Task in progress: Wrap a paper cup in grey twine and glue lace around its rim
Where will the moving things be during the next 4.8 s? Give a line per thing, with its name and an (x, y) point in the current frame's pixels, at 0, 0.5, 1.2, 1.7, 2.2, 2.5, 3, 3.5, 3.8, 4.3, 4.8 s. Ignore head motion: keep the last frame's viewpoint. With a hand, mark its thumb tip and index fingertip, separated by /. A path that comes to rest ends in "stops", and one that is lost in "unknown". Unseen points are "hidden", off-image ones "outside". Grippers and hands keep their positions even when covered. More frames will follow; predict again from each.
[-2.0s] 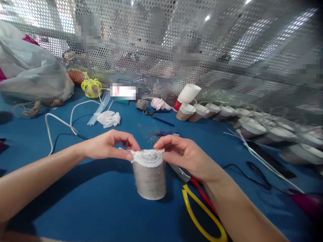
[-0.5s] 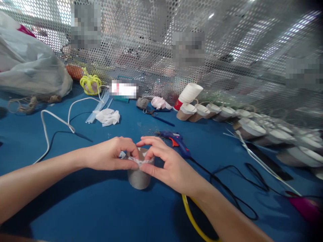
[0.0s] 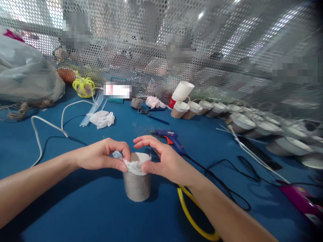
paper cup wrapped in grey twine: (138, 179) (139, 184) (134, 170) (131, 172) (132, 171) (133, 173) (136, 157) (138, 140) (130, 150) (127, 141) (127, 143)
white lace strip: (136, 164) (138, 164) (135, 157) (130, 158) (132, 156) (134, 161) (136, 147) (136, 175) (141, 155) (135, 140) (131, 141)
left hand: (129, 168)/(124, 166) (126, 169)/(121, 165) (130, 162)/(124, 160) (131, 165)/(129, 157) (130, 164)/(128, 158) (133, 161)/(130, 160) (133, 148)/(129, 141) (136, 177)/(138, 166) (134, 152)/(138, 140) (127, 132)/(132, 136) (122, 128)/(135, 137)
right hand: (141, 168)/(137, 149) (151, 158)/(141, 148) (145, 156)/(143, 144) (136, 161)/(138, 164) (133, 161)/(136, 162) (135, 167)/(139, 166) (141, 151)/(147, 155) (144, 146)/(149, 150) (142, 150)/(146, 153) (135, 150)/(139, 153) (133, 153)/(137, 159)

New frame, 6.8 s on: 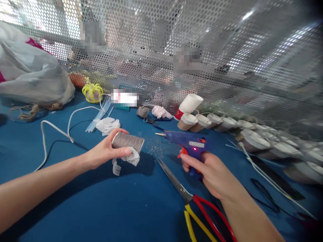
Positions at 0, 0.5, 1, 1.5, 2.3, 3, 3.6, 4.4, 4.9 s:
paper cup wrapped in grey twine: (128, 143) (130, 145) (130, 145) (130, 146) (130, 147) (129, 146) (129, 147) (131, 148) (133, 152)
white lace strip: (129, 157) (129, 158) (129, 158) (130, 159) (130, 159) (130, 159) (131, 160) (132, 162) (135, 165)
blue hot glue gun: (189, 143) (181, 166) (180, 167) (181, 168) (183, 170) (181, 171) (184, 170) (182, 170) (183, 161)
left hand: (132, 149)/(128, 135) (133, 154)/(127, 138) (133, 154)/(127, 139) (133, 154)/(127, 139) (134, 156)/(127, 139) (133, 155)/(127, 140) (133, 156)/(127, 141) (134, 156)/(128, 142) (133, 164)/(128, 143)
right hand: (179, 154)/(186, 165) (166, 174)/(169, 183) (166, 174)/(181, 193) (167, 174)/(181, 191) (168, 175)/(169, 173) (167, 179)/(185, 196) (168, 174)/(186, 197) (166, 174)/(182, 199) (168, 165)/(173, 182)

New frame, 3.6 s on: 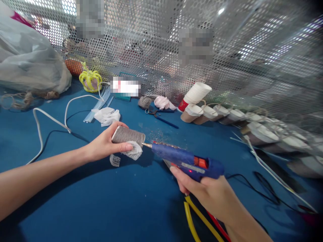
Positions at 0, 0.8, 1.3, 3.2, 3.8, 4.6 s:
paper cup wrapped in grey twine: (129, 137) (130, 138) (133, 143) (133, 152) stops
white lace strip: (131, 151) (133, 153) (136, 156) (124, 164) stops
blue hot glue gun: (188, 162) (187, 162) (187, 153) (190, 141) (179, 126) (181, 117)
translucent glue stick: hidden hidden hidden (114, 66) (164, 96) (175, 200)
left hand: (133, 147)/(127, 132) (134, 148)/(128, 133) (133, 156)/(128, 134) (120, 85)/(120, 87) (171, 108)/(161, 110) (202, 190)/(175, 195)
right hand: (170, 166)/(189, 190) (169, 166)/(184, 191) (170, 157)/(175, 174) (180, 149)/(178, 153) (171, 135)/(170, 136) (181, 128)/(179, 116)

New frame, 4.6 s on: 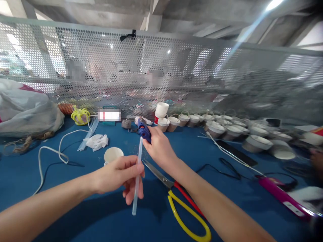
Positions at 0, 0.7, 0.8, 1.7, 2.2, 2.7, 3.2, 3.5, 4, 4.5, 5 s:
white lace strip: (108, 165) (108, 165) (108, 165) (108, 165) (108, 165) (108, 165) (113, 173) (118, 164) (119, 164) (117, 169) (118, 168)
blue hot glue gun: (144, 130) (144, 131) (144, 132) (146, 135) (145, 136) (153, 133) (154, 142) (156, 144) (162, 160) (160, 163) (159, 164)
translucent glue stick: (138, 176) (143, 184) (141, 187) (133, 190) (138, 187) (203, 171) (198, 148) (197, 150) (192, 156) (192, 160) (193, 161)
left hand: (147, 164)/(140, 175) (147, 156)/(147, 171) (146, 154)/(146, 170) (144, 158)/(142, 171) (144, 159)/(145, 170) (115, 142)/(111, 149) (111, 173)/(112, 149) (119, 167)/(117, 148) (115, 161)/(116, 153) (118, 160)/(116, 153) (118, 163)/(116, 153)
right hand: (145, 137)/(143, 129) (149, 140)/(145, 127) (148, 141)/(145, 126) (150, 144)/(149, 127) (148, 144)/(147, 129) (148, 140)/(148, 139) (145, 146)/(144, 146) (148, 150)/(145, 150) (151, 166)/(152, 174) (151, 174)/(151, 180) (150, 175)/(152, 181)

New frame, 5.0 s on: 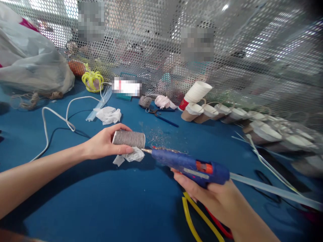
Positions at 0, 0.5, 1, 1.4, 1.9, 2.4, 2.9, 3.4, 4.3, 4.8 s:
paper cup wrapped in grey twine: (129, 140) (130, 143) (130, 142) (130, 142) (130, 143) (131, 146) (131, 149) (131, 144) stops
white lace strip: (131, 155) (131, 159) (132, 157) (132, 158) (133, 159) (134, 161) (136, 165) (134, 160) (136, 163) (135, 162)
blue hot glue gun: (192, 167) (192, 164) (194, 164) (195, 161) (192, 161) (195, 158) (194, 155) (192, 163) (197, 157) (200, 158)
translucent glue stick: (275, 191) (276, 186) (282, 182) (283, 178) (284, 178) (285, 177) (286, 176) (286, 183) (291, 179) (296, 179)
left hand: (133, 149)/(131, 135) (134, 154)/(133, 137) (132, 151)/(132, 137) (132, 152)/(132, 137) (133, 153)/(133, 138) (133, 157)/(133, 136) (132, 162)/(134, 138) (133, 153)/(134, 137) (132, 160)/(134, 137) (132, 160)/(134, 137)
right hand: (175, 177)/(173, 182) (175, 171)/(173, 174) (177, 169)/(175, 176) (178, 165)/(176, 172) (176, 167)/(174, 173) (179, 163)/(181, 176) (180, 160)/(182, 176) (176, 167)/(178, 180) (181, 162)/(185, 178) (183, 163)/(189, 183)

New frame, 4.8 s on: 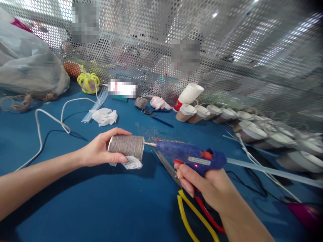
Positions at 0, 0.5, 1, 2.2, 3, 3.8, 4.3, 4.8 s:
paper cup wrapped in grey twine: (127, 147) (127, 148) (128, 151) (127, 146) (128, 150) (124, 137) (127, 138) (129, 145)
white lace strip: (131, 163) (131, 163) (133, 168) (131, 161) (133, 166) (129, 150) (131, 146) (134, 157)
blue hot glue gun: (192, 156) (189, 160) (188, 156) (186, 159) (186, 155) (181, 135) (174, 141) (179, 145)
translucent glue stick: (274, 172) (273, 172) (271, 173) (274, 180) (275, 174) (225, 135) (215, 139) (199, 146)
left hand: (127, 160)/(130, 137) (128, 160)/(130, 138) (127, 167)/(131, 140) (128, 157)/(130, 138) (127, 166)/(130, 138) (123, 136)/(127, 130) (123, 134)/(128, 136) (128, 145)/(134, 140)
right hand: (177, 162)/(182, 180) (175, 165)/(175, 177) (173, 162)/(177, 176) (171, 165)/(176, 181) (173, 161)/(173, 171) (174, 140)/(178, 146) (171, 140)/(172, 139) (143, 154)/(141, 153)

